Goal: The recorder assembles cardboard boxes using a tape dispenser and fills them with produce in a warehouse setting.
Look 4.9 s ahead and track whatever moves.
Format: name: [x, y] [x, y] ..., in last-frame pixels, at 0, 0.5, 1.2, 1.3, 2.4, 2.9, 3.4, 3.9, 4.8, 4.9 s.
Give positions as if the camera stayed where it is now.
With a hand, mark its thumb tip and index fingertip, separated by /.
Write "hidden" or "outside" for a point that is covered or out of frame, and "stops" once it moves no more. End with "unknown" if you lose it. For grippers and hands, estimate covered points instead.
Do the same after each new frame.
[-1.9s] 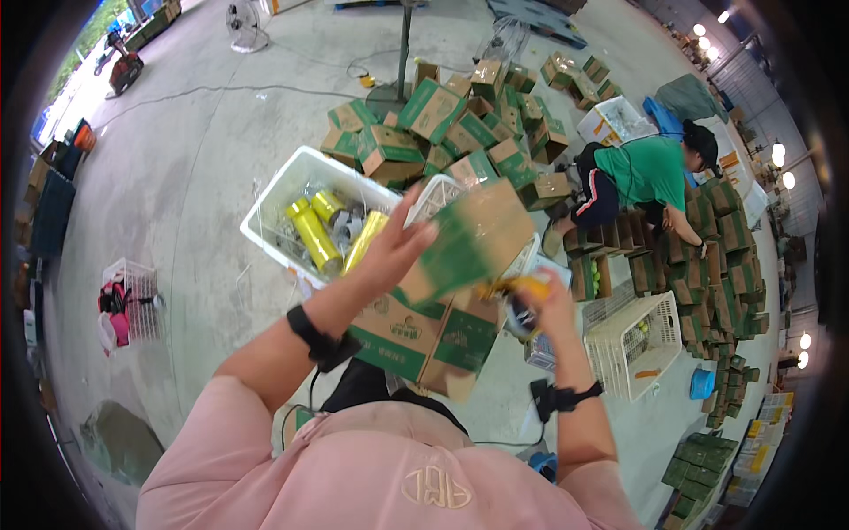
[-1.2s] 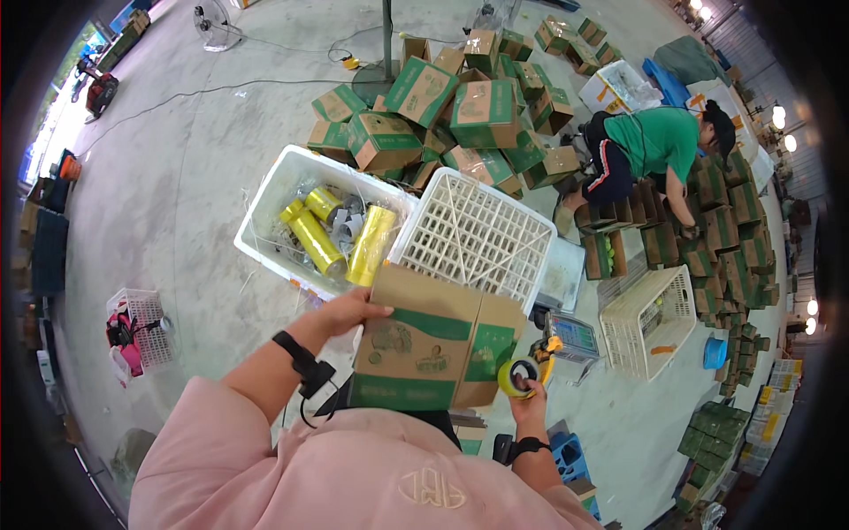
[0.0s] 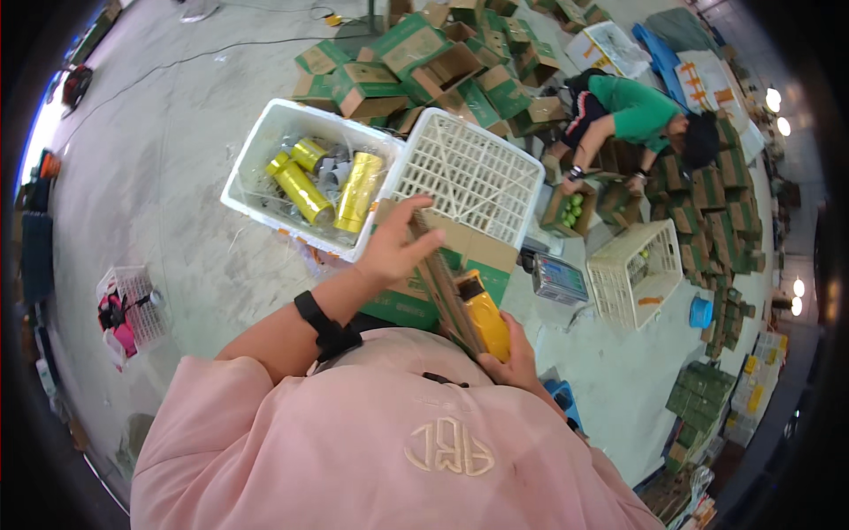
yellow tape dispenser: [483, 315] [500, 281] [508, 220] [550, 227] [556, 225] [499, 278] [402, 203] [487, 295] [504, 163] [451, 171]
green and brown cardboard box: [444, 291] [461, 290] [451, 300] [450, 297] [453, 271] [444, 271] [458, 275] [451, 283] [463, 273] [459, 275]
left hand: [439, 238]/[427, 201] [434, 232]/[431, 202] [478, 354]/[504, 340] [496, 355]/[531, 341] [425, 219]/[404, 202] [440, 320]/[457, 277] [452, 314]/[469, 273] [425, 304]/[434, 287] [433, 338]/[453, 305] [435, 339]/[453, 305]
right hand: [479, 355]/[502, 313] [497, 309]/[520, 276] [516, 247]/[532, 212] [566, 236]/[577, 210] [581, 257]/[585, 216] [510, 305]/[535, 268] [366, 194]/[379, 174] [501, 322]/[514, 283] [487, 136]/[507, 134] [422, 149]/[448, 143]

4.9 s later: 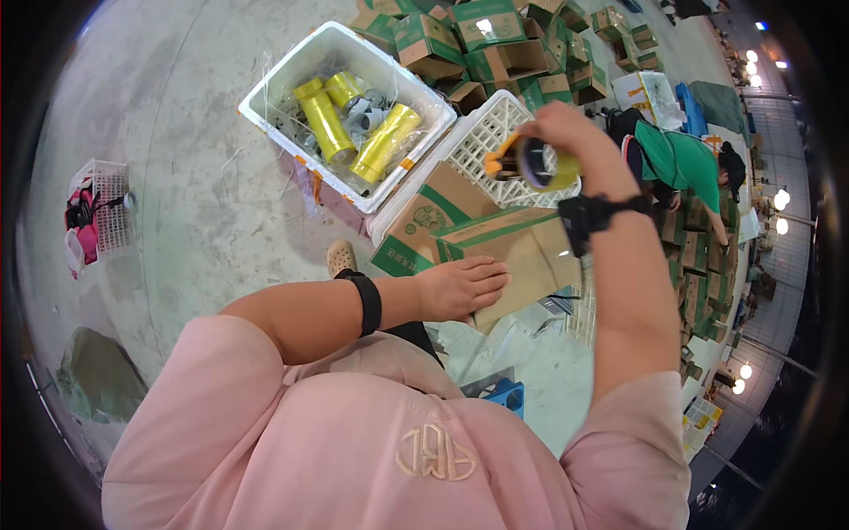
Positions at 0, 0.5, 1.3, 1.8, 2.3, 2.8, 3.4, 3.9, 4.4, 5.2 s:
yellow tape dispenser: [533, 162] [564, 373] [584, 222] [537, 311] [523, 305] [575, 236] [619, 233] [563, 230] [559, 240] [573, 225]
green and brown cardboard box: [511, 262] [524, 266] [648, 75] [648, 75] [648, 75] hidden hidden hidden hidden hidden
green and brown cardboard box: [431, 223] [431, 223] [455, 249] [476, 251] [486, 269] [526, 282] [494, 268] [476, 272] [496, 253] [500, 254]
left hand: [470, 319]/[501, 291] [473, 314]/[509, 288] [435, 196]/[423, 167] [442, 230]/[452, 219] [503, 203]/[494, 164] [496, 243]/[508, 223] [527, 339]/[550, 323] [496, 309]/[523, 293] [477, 217]/[469, 171] [489, 302]/[518, 263]
right hand: [517, 130]/[537, 134] [564, 369]/[573, 349] [577, 249]/[582, 235] [538, 323]/[537, 315] [521, 338]/[537, 307] [574, 258]/[598, 233] [638, 244]/[639, 230] [583, 246]/[582, 217] [574, 255]/[571, 242] [585, 241]/[603, 216]

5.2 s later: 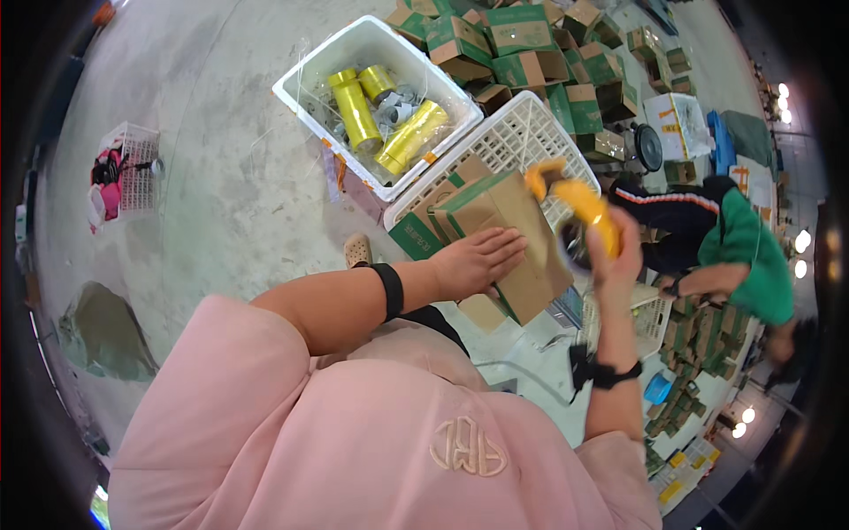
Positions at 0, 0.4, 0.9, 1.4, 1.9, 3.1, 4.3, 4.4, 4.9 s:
yellow tape dispenser: [578, 215] [477, 162] [550, 272] [542, 294] [539, 161] [602, 228] [550, 261] [539, 254] [544, 214]
green and brown cardboard box: [507, 246] [516, 255] [508, 252] [509, 234] [516, 263] [688, 132] [688, 132] [688, 132] hidden
green and brown cardboard box: [431, 219] [431, 219] [431, 219] [431, 219] [431, 219] [472, 243] [487, 248] [482, 245] [492, 278]
left hand: [489, 292]/[522, 253] [507, 290]/[538, 257] [480, 273]/[494, 264] [468, 239]/[485, 208] [461, 313]/[493, 279] [472, 169]/[466, 135] [480, 180]/[479, 147] [481, 170]/[478, 136] [487, 289]/[508, 292]
right hand: [590, 231]/[610, 208] [446, 135]/[464, 124] [561, 305]/[578, 266] [534, 300]/[546, 284] [527, 133]/[540, 135] [594, 250]/[599, 239] [543, 282]/[573, 265] [532, 276]/[560, 257] [537, 245]/[561, 212]

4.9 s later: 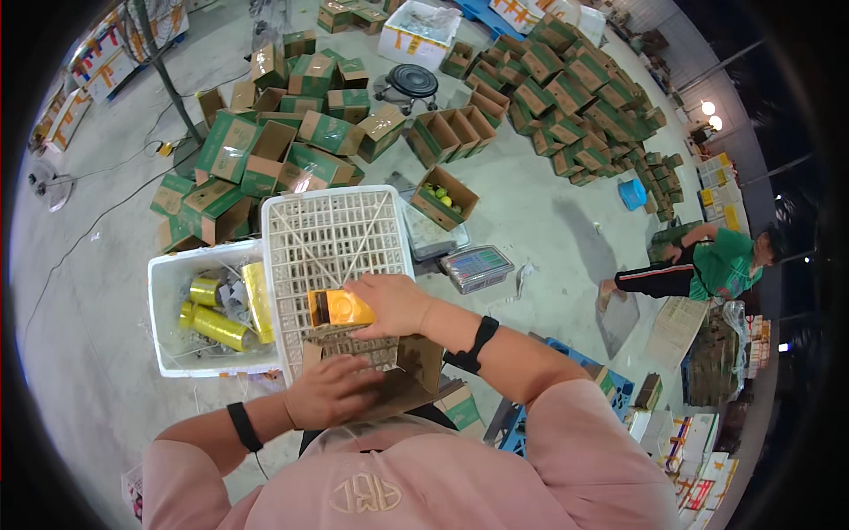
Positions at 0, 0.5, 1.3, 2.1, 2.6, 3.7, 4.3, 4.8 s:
yellow tape dispenser: [341, 307] [411, 269] [398, 305] [404, 289] [383, 336] [463, 373] [428, 263] [348, 308]
green and brown cardboard box: [374, 374] [378, 380] [367, 359] [368, 358] [345, 362] [357, 370] stops
left hand: [360, 407]/[372, 394] [431, 397]/[450, 373] [312, 366]/[301, 341] [352, 332]/[334, 302] [388, 395]/[374, 357] [360, 392]/[358, 380] [364, 418]/[350, 384] [381, 408]/[374, 375]
right hand: [361, 334]/[352, 286] [417, 278]/[422, 257] [406, 330]/[415, 289] [419, 315]/[421, 279] [395, 349]/[396, 304] [485, 389]/[473, 357] [412, 265]/[421, 241] [329, 305]/[342, 288]

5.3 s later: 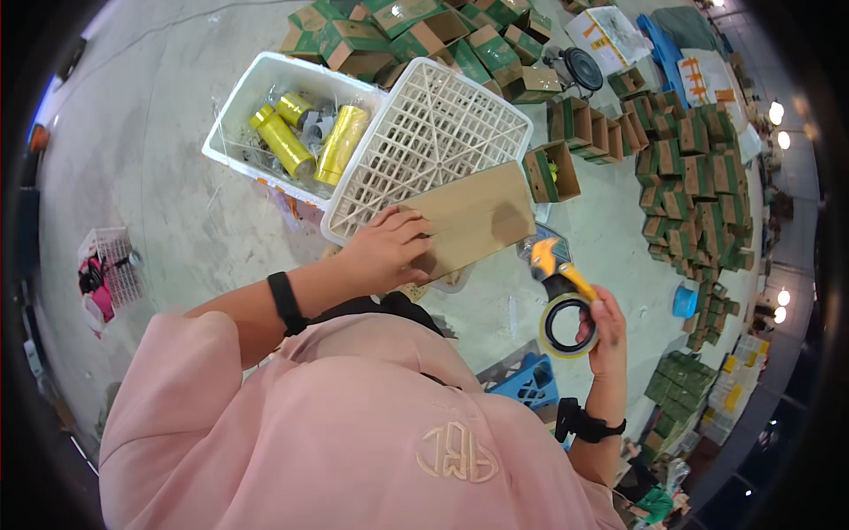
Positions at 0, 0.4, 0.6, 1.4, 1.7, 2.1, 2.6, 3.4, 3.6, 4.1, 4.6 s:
yellow tape dispenser: [564, 297] [555, 297] [543, 306] [545, 214] [471, 384] [323, 420] [292, 402] [258, 354] [253, 366] [253, 369] [265, 358]
green and brown cardboard box: [464, 221] [482, 216] [482, 216] outside [543, 51] hidden hidden hidden hidden hidden hidden
stack of flattened cardboard boxes: hidden hidden hidden hidden [360, 387] [360, 387] [360, 387] [360, 384] [357, 386] [306, 366] [301, 358]
left hand: [423, 282]/[434, 246] [517, 227]/[521, 254] [455, 135]/[450, 143] outside [496, 155]/[505, 154] [398, 342]/[406, 339] [375, 376]/[385, 362] [346, 380]/[368, 370] [354, 376]/[366, 375] [320, 356]/[331, 352] [316, 357]/[324, 345]
right hand: [584, 308]/[579, 295] [571, 329]/[590, 295] [538, 352]/[568, 313] [536, 234]/[556, 229] [468, 398]/[462, 392] [315, 425]/[313, 419] [283, 402]/[284, 396] [249, 355]/[255, 350] [244, 365]/[251, 364] [251, 364]/[255, 363] [264, 355]/[268, 349]

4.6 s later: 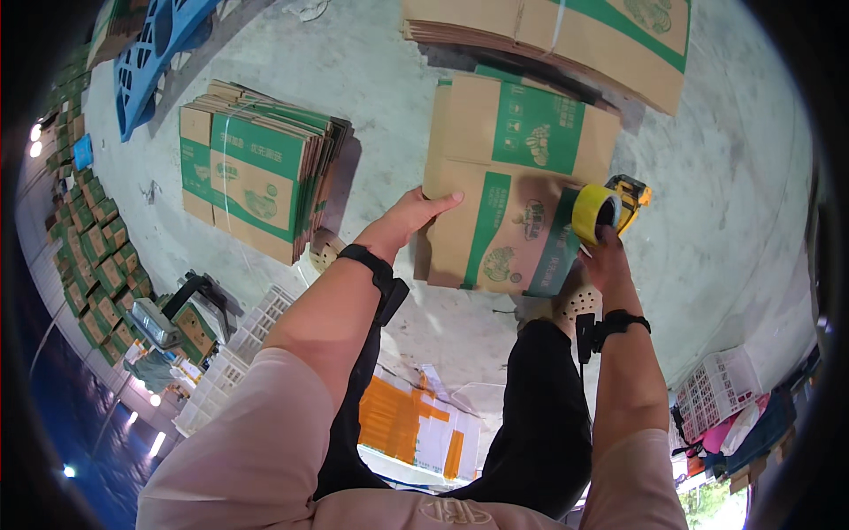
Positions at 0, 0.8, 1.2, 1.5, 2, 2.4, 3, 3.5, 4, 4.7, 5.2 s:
yellow tape dispenser: [608, 209] [639, 465] hidden outside [186, 432] [194, 435] [207, 516] [209, 518] [233, 527] [218, 526] [203, 528]
stack of flattened cardboard boxes: [515, 185] outside outside [250, 486] [306, 430] [266, 470] [248, 503] stops
green and brown cardboard box: hidden hidden hidden hidden hidden [261, 476] outside outside outside outside [251, 501]
left hand: [460, 193]/[447, 187] outside/[158, 463] outside [245, 509]/[238, 491] [329, 478]/[330, 474] [313, 498]/[317, 496] outside outside [237, 529]/[233, 521] outside [267, 519]/[266, 509]
right hand: [603, 224]/[589, 218] [623, 486]/[591, 458] unknown

